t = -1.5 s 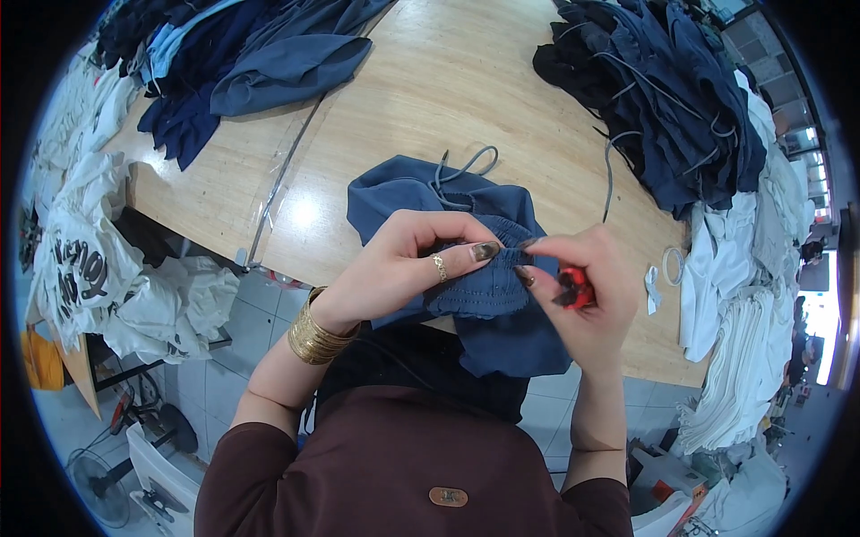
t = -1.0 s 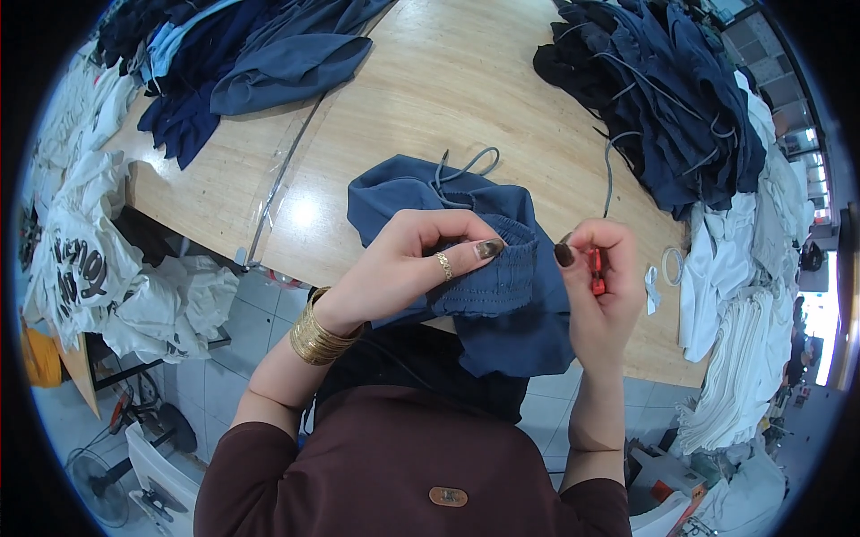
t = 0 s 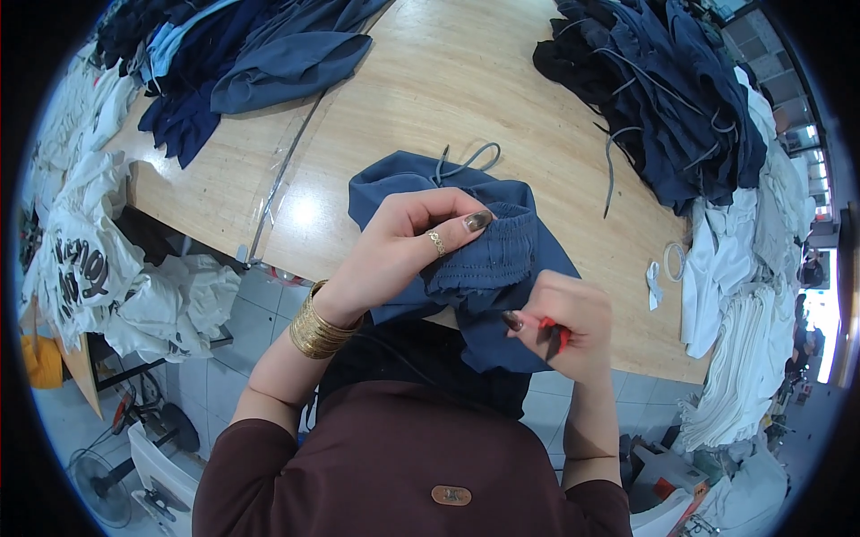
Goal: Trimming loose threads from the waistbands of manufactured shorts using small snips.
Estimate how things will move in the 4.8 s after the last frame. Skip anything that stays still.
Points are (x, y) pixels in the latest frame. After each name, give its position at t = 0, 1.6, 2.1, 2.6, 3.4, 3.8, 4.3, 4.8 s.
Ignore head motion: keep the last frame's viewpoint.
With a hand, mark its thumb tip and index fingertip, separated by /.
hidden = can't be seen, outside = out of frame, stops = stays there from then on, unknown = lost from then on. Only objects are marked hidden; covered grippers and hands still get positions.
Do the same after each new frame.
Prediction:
slate blue drawstring shorts: (470, 266) (470, 268) (474, 271) (489, 250) (492, 228) (466, 207) (459, 193) (391, 203)
red thread snips: (552, 336) (537, 283) (576, 263) (640, 309) (660, 307) (653, 311) (699, 283) (616, 204)
left hand: (475, 222)/(487, 229) (483, 227)/(494, 235) (484, 234)/(495, 242) (321, 162)/(325, 158) (349, 161)/(360, 110) (308, 161)/(302, 115) (283, 126)/(290, 86) (366, 105)/(402, 95)
right hand: (510, 317)/(507, 301) (521, 289)/(543, 274) (527, 260)/(554, 225) (618, 264)/(640, 275) (639, 267)/(652, 260) (630, 271)/(649, 265) (687, 272)/(697, 242) (564, 212)/(568, 157)

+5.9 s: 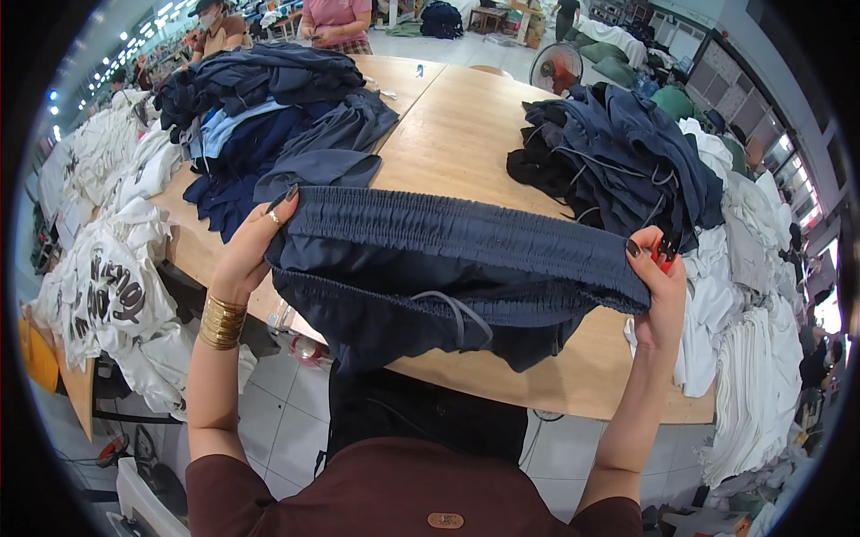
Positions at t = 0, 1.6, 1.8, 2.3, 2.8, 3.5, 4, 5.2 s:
slate blue drawstring shorts: (450, 275) (435, 254) (433, 259) (438, 287) (456, 313) (446, 307) (441, 304) (431, 275)
red thread snips: (664, 254) (530, 351) (553, 337) (504, 368) (597, 253) (551, 336) (547, 323) (528, 345)
left hand: (290, 194)/(311, 198) (336, 321)/(336, 300) (320, 316)/(322, 291) (360, 350)/(358, 347) (398, 205)/(403, 199) (389, 288)/(387, 284) (488, 328)/(494, 321) (495, 310)/(503, 291)
right hand: (631, 246)/(634, 245) (524, 355)/(522, 334) (536, 342)/(535, 320) (496, 365)/(490, 341) (581, 254)/(581, 245) (534, 335)/(535, 326) (539, 321)/(545, 311) (506, 333)/(507, 316)

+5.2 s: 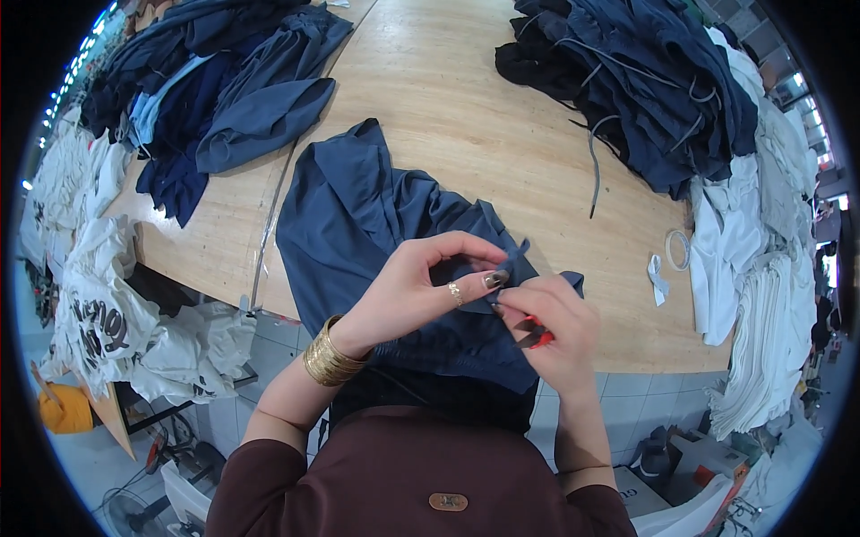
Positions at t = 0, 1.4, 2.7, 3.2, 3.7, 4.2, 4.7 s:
slate blue drawstring shorts: (396, 242) (395, 242) (403, 234) (407, 234) (353, 253) (342, 256) (338, 253)
red thread snips: (535, 334) (569, 280) (543, 280) (552, 281) (523, 289) (449, 288) (492, 273)
left hand: (488, 287)/(500, 255) (484, 287)/(487, 270) (486, 277)/(498, 252) (487, 278)/(500, 255) (455, 272)/(456, 254) (427, 260)/(441, 250) (411, 271)/(423, 252)
right hand: (505, 312)/(505, 296) (517, 273)/(523, 269) (518, 277)/(544, 265) (525, 271)/(546, 262) (499, 266)/(514, 266) (441, 271)/(445, 269) (465, 279)/(480, 253)

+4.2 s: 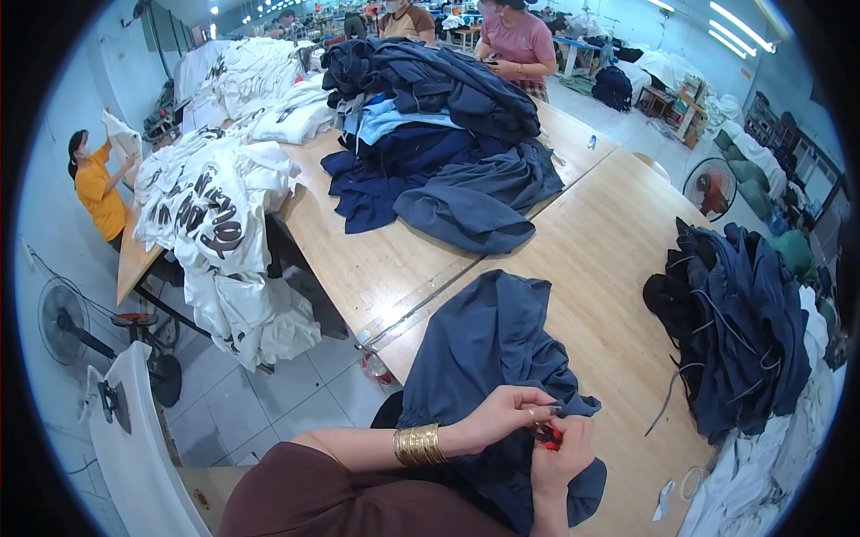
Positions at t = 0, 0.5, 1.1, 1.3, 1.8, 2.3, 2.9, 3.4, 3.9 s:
slate blue drawstring shorts: (486, 369) (496, 368) (527, 384) (528, 385) (525, 384) (531, 382) (533, 380) (533, 380) (543, 411)
red thread snips: (548, 435) (587, 439) (580, 446) (579, 444) (582, 454) (586, 451) (583, 449) (588, 452) (655, 489)
left hand: (547, 410)/(557, 408) (540, 411)/(551, 403) (540, 434)/(555, 419) (542, 432)/(558, 418) (545, 432)/(559, 419) (550, 436)/(561, 424) (553, 436)/(565, 426) (550, 436)/(561, 425) (561, 370)/(571, 344)
right hand: (548, 421)/(556, 422) (568, 434)/(589, 423) (563, 440)/(586, 433) (564, 438)/(585, 431) (558, 443)/(586, 422) (567, 448)/(592, 435) (571, 448)/(588, 438) (571, 448)/(589, 436) (616, 475)/(627, 463)

